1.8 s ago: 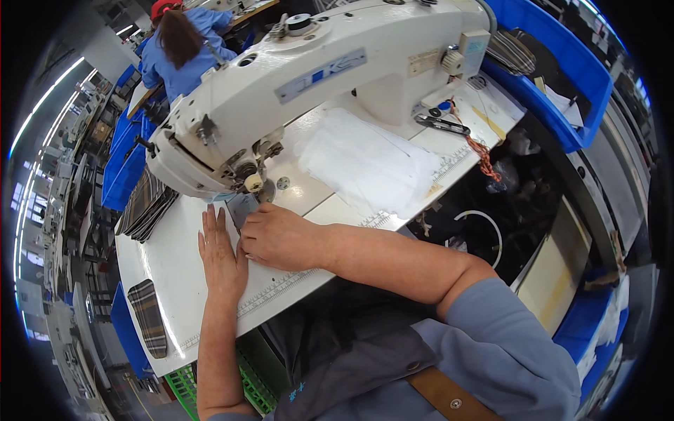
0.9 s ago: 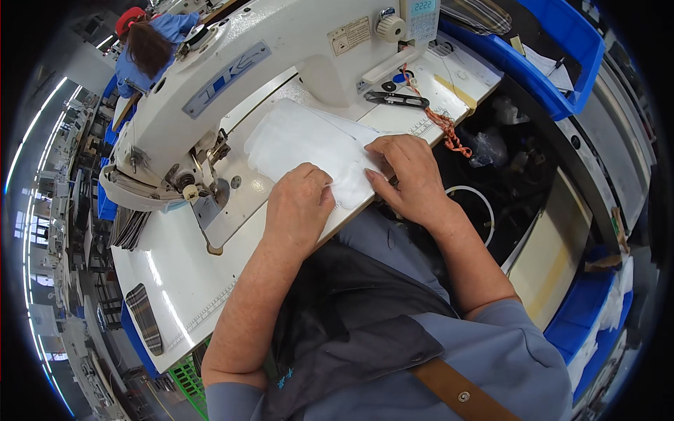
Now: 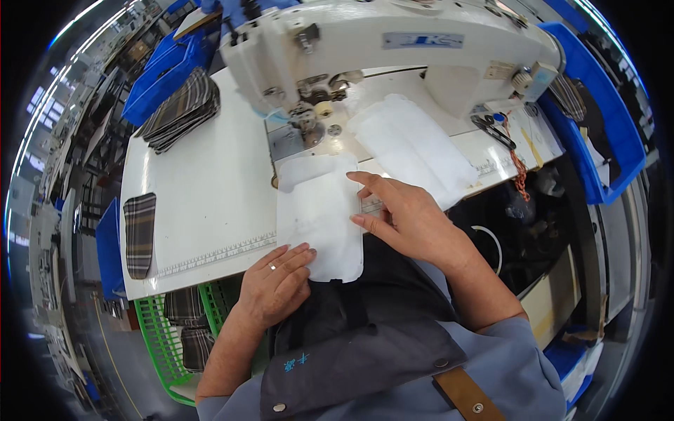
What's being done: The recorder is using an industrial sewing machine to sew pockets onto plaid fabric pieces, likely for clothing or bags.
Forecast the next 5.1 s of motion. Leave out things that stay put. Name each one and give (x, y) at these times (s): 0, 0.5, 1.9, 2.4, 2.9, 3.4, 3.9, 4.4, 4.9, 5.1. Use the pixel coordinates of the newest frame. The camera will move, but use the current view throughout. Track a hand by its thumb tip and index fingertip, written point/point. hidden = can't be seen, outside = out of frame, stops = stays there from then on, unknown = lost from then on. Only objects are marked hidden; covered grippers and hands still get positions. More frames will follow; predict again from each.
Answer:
white lining piece: (319, 218) (304, 212) (284, 209) (326, 222) (332, 223) (333, 230) (310, 203) (309, 206) hidden hidden
plaid fabric pocket piece: (139, 235) (139, 235) (137, 230) (252, 223) (286, 249) (296, 267) (304, 245) stops
left hand: (296, 273)/(302, 272) (260, 269)/(239, 255) (134, 244)/(131, 245) (285, 257)/(280, 238) (295, 193)/(270, 173) (266, 203)/(261, 199) (290, 212)/(283, 213) (285, 214)/(277, 214) (280, 215)/(271, 220) (278, 214)/(267, 219)
right hand: (359, 216)/(359, 176) (321, 203)/(306, 161) (289, 182)/(294, 167) (316, 189)/(312, 177) (325, 197)/(320, 181) (311, 208)/(310, 196) (316, 221)/(320, 214) (320, 223)/(326, 222) (317, 225)/(322, 223) (313, 223)/(320, 223)

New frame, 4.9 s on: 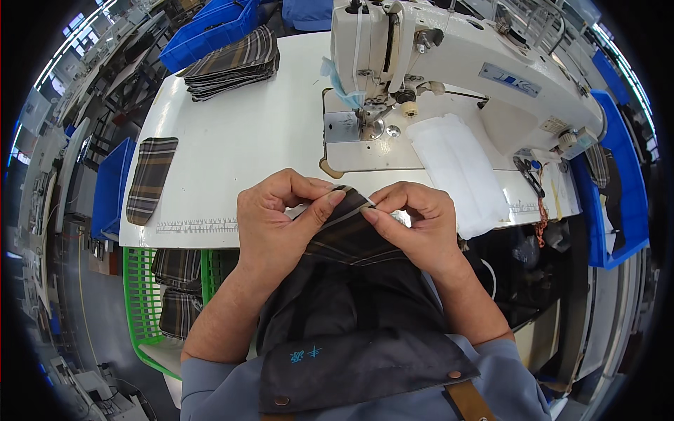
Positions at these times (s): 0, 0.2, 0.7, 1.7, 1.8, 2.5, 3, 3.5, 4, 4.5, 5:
plaid fabric pocket piece: (348, 232) (346, 232) (346, 231) (358, 236) (361, 238) (358, 240) (360, 231) (363, 233) (356, 238) (351, 235) (345, 231)
left hand: (336, 196)/(323, 199) (334, 194)/(320, 196) (333, 190)/(328, 179) (344, 174)/(343, 172) (346, 175)/(343, 173) (344, 198)/(342, 193) outside outside (352, 202)/(350, 188) (344, 190)/(342, 186) (341, 164)/(338, 164)
right hand: (368, 216)/(372, 216) (364, 213)/(371, 215) (362, 213)/(368, 215) (366, 196)/(372, 200) (367, 197)/(373, 200) (367, 214)/(373, 216) (379, 202)/(384, 207) (380, 204)/(385, 208) (373, 216)/(378, 218) (367, 208)/(370, 209) (363, 197)/(362, 186)

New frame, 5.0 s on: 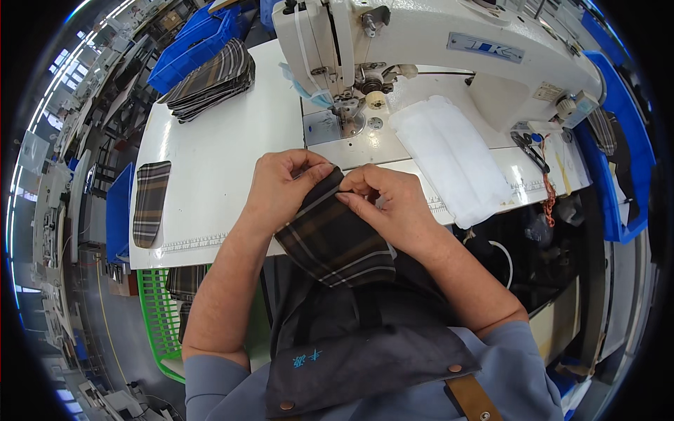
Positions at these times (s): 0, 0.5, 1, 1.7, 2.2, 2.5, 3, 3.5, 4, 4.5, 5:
white lining piece: hidden hidden hidden (355, 214) (350, 227) hidden hidden hidden hidden hidden hidden
plaid fabric pocket piece: (335, 234) (323, 203) (320, 195) (312, 172) (312, 170) (309, 168) (311, 168) (311, 169) (314, 166) (309, 164) (307, 147)
left hand: (324, 166)/(321, 166) (330, 130)/(326, 126) (334, 122)/(324, 113) (348, 224)/(345, 200) (342, 219)/(344, 206) (332, 224)/(341, 214) (331, 227)/(344, 217) (334, 233)/(339, 226) (339, 224)/(348, 218) (348, 203)/(353, 170) (341, 188)/(352, 167)
right hand: (347, 198)/(345, 186) (356, 160)/(343, 153) (360, 152)/(348, 144) (368, 193)/(365, 173) (366, 241)/(366, 223) (363, 242)/(361, 225) (366, 239)/(363, 228) (368, 235)/(365, 224) (367, 221)/(361, 209) (368, 224)/(365, 215) (361, 195)/(364, 189)

